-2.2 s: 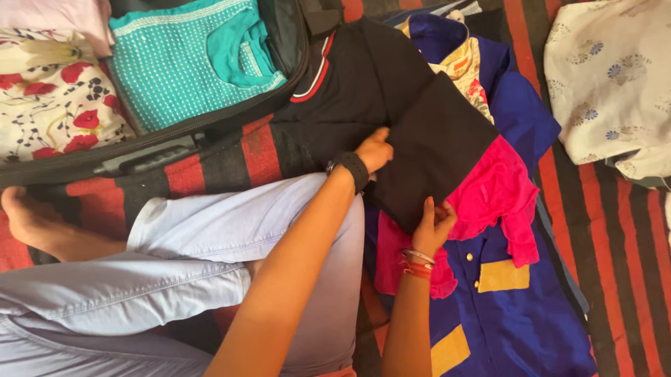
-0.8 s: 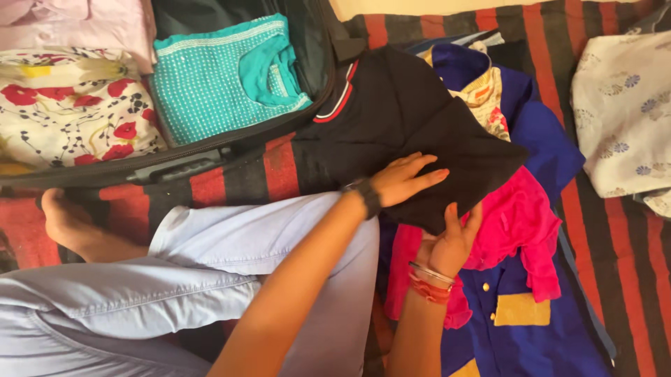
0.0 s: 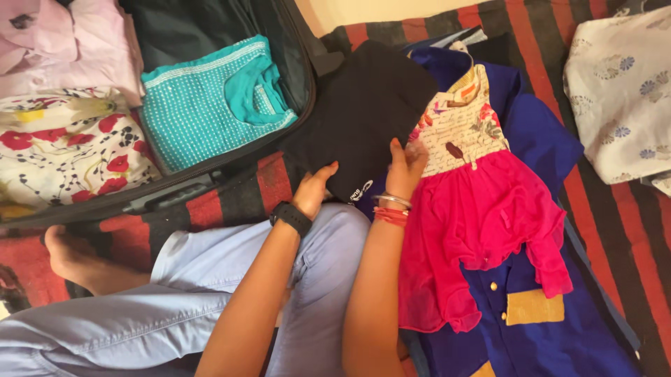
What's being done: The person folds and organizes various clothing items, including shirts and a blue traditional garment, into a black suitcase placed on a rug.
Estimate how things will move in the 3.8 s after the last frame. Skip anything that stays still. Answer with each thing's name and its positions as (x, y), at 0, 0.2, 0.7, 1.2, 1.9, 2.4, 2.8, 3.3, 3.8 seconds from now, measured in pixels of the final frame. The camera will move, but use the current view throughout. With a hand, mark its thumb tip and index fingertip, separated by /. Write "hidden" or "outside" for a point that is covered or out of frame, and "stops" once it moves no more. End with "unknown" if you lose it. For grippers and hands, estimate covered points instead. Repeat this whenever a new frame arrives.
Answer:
black polo shirt with striped collar: (365, 120) (358, 118) (373, 125) (178, 188) (172, 299) (155, 322) (278, 295) (275, 277) (279, 274)
left hand: (333, 165)/(340, 164) (335, 168)/(343, 172) (319, 193)/(287, 152) (133, 182)/(199, 145) (112, 295)/(178, 257) (1, 348)/(88, 290) (186, 286)/(187, 259) (221, 244)/(201, 242) (232, 232)/(207, 236)
right hand: (396, 142)/(406, 136) (392, 139)/(394, 132) (399, 136)/(427, 117) (196, 289)/(156, 245) (282, 253)/(274, 228) (285, 280)/(289, 250) (347, 250)/(362, 224) (308, 239)/(334, 234) (315, 240)/(326, 215)

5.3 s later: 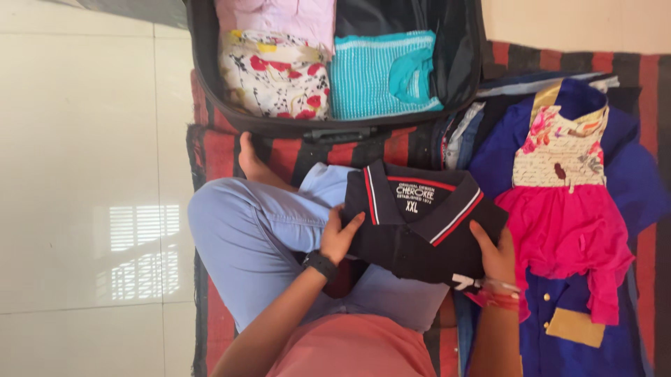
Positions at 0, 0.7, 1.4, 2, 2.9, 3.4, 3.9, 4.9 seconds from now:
black polo shirt with striped collar: (419, 225) (350, 44) outside outside outside stops
left hand: (362, 215)/(350, 204) (278, 65)/(255, 22) outside outside (254, 20)/outside (288, 97)/(271, 64) (300, 76)/(279, 52) (283, 138)/(278, 128)
right hand: (475, 226)/(481, 214) (435, 37)/outside outside outside (311, 70)/(316, 40) (404, 213)/(430, 181) (411, 222)/(433, 198) (414, 226)/(436, 201)

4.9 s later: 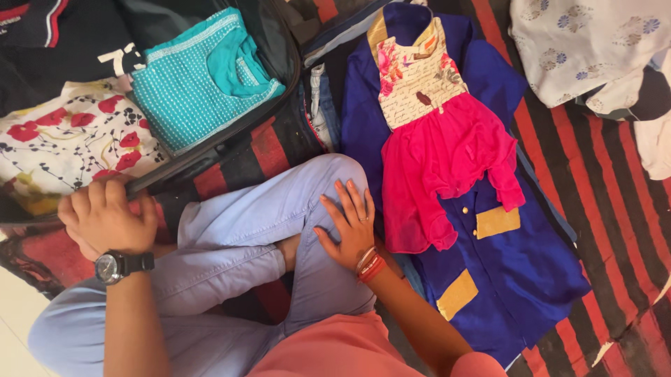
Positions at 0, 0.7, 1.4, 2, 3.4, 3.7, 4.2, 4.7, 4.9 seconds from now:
small pink dress with cream floral bodice: (438, 131) (448, 140) (399, 148) (365, 151) (469, 83) (376, 130) (371, 140) stops
left hand: (139, 201)/(126, 194) (138, 200)/(122, 194) (216, 203)/(198, 172) (267, 188)/(271, 183) (318, 152)/(337, 132) (312, 207)/(318, 190) (288, 175)/(278, 170) (303, 195)/(275, 158) (306, 206)/(278, 162)
right hand: (316, 228)/(323, 196) (386, 120)/(405, 102) (358, 174)/(356, 154) (383, 201)/(390, 173) (559, 160)/(576, 142) (460, 212)/(463, 195) (398, 200)/(369, 204) (344, 214)/(360, 187) (344, 205)/(344, 181)

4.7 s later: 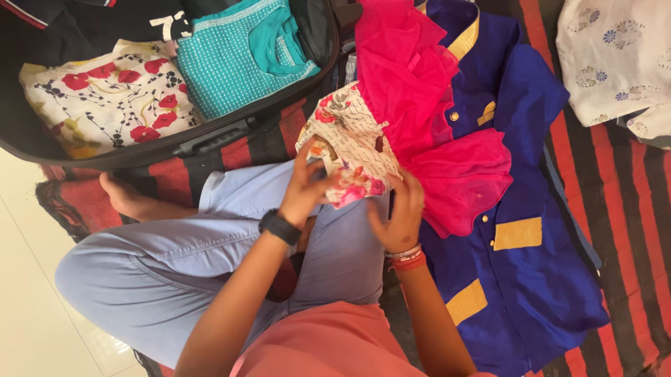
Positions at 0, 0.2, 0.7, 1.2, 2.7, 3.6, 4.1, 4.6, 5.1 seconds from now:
small pink dress with cream floral bodice: (404, 136) (404, 134) (396, 132) (379, 132) (383, 141) (388, 151) (386, 142) (379, 139) (398, 138)
left hand: (334, 178)/(310, 140) (336, 189)/(314, 143) (320, 157)/(322, 146) (307, 162)/(294, 141) (303, 168)/(298, 152) (332, 176)/(312, 150) (410, 190)/(421, 170) (415, 171)/(413, 175) (406, 151)/(410, 150)
right hand: (372, 202)/(392, 177) (373, 192)/(377, 168) (379, 182)/(379, 171) (367, 33)/(399, 4) (418, 182)/(432, 162) (451, 204)/(445, 187) (440, 196)/(469, 167) (468, 174)/(469, 154) (501, 153)/(500, 142)

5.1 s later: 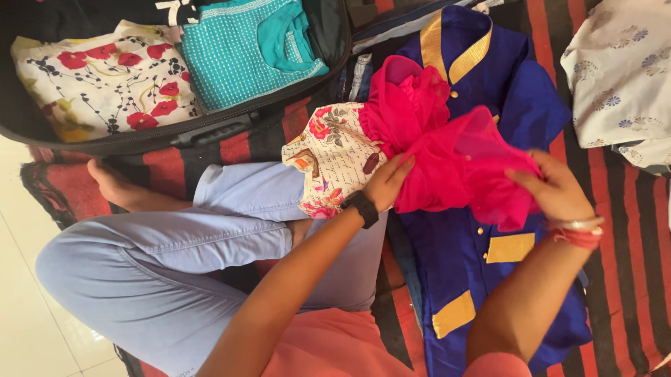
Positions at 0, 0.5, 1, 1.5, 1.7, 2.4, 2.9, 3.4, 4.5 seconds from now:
small pink dress with cream floral bodice: (404, 147) (374, 134) (378, 138) (392, 127) (395, 125) (409, 132) (406, 130) (410, 131) (310, 236)
left hand: (411, 161)/(415, 159) (377, 157)/(367, 128) (317, 163)/(306, 151) (378, 164)/(358, 107) (406, 168)/(408, 107) (409, 158)/(410, 138) (404, 175)/(407, 143) (397, 143)/(381, 104) (299, 227)/(289, 171)
right hand: (508, 173)/(508, 161) (414, 122)/(438, 88) (392, 145)/(406, 126) (394, 152)/(394, 136) (425, 172)/(408, 151) (417, 176)/(419, 165) (386, 211)/(407, 174) (416, 177)/(420, 157) (319, 218)/(305, 163)

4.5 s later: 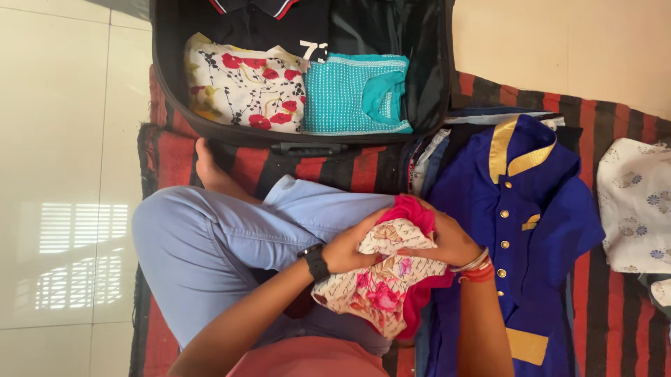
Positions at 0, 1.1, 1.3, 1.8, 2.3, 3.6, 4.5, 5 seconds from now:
small pink dress with cream floral bodice: (390, 267) (378, 10) (374, 28) (363, 12) (376, 24) (376, 18) (378, 15) (369, 16)
left hand: (380, 256)/(390, 205) (262, 34)/(267, 26) (265, 38)/(270, 30) (273, 48)/(274, 40) (287, 68)/(285, 59) (307, 116)/(301, 92) (308, 116)/(303, 93) (304, 98)/(302, 83)
right hand: (403, 254)/(403, 203) outside (392, 13)/(398, 7) outside (330, 27)/outside (337, 22)/outside (346, 11)/outside (339, 208)/(359, 179)

